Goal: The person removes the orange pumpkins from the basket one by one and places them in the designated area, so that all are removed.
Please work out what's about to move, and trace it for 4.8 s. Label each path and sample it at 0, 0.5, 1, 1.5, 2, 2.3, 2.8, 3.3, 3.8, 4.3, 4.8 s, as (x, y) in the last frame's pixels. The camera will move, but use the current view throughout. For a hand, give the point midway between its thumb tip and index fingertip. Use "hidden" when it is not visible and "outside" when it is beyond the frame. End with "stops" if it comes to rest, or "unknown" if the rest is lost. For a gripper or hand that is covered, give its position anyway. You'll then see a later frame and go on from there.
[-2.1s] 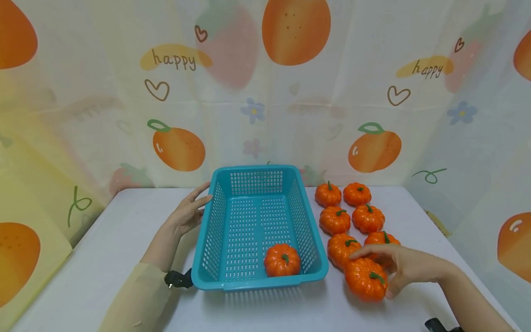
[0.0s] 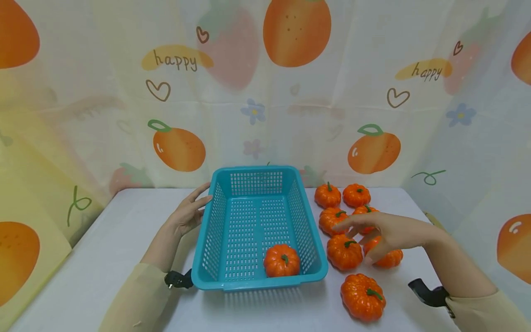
orange pumpkin: (282, 261) (282, 261) (282, 261) (282, 261) (280, 262) (278, 261) (278, 250) (290, 234) (322, 220) (361, 231) (385, 255)
right hand: (342, 244) (296, 232) (267, 245) (267, 261) (270, 267) (270, 266) (268, 254) (280, 235) (313, 218) (352, 226) (376, 251)

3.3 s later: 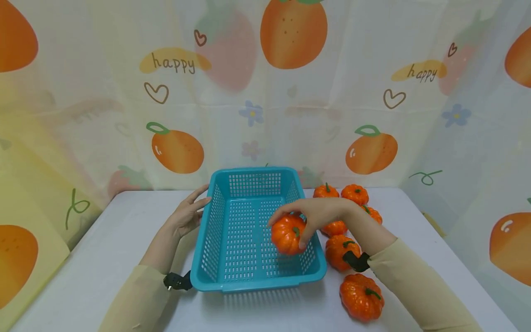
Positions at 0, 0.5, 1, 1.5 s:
orange pumpkin: (289, 234) (321, 221) (359, 231) (383, 255)
right hand: (279, 236) (311, 219) (350, 226) (374, 251)

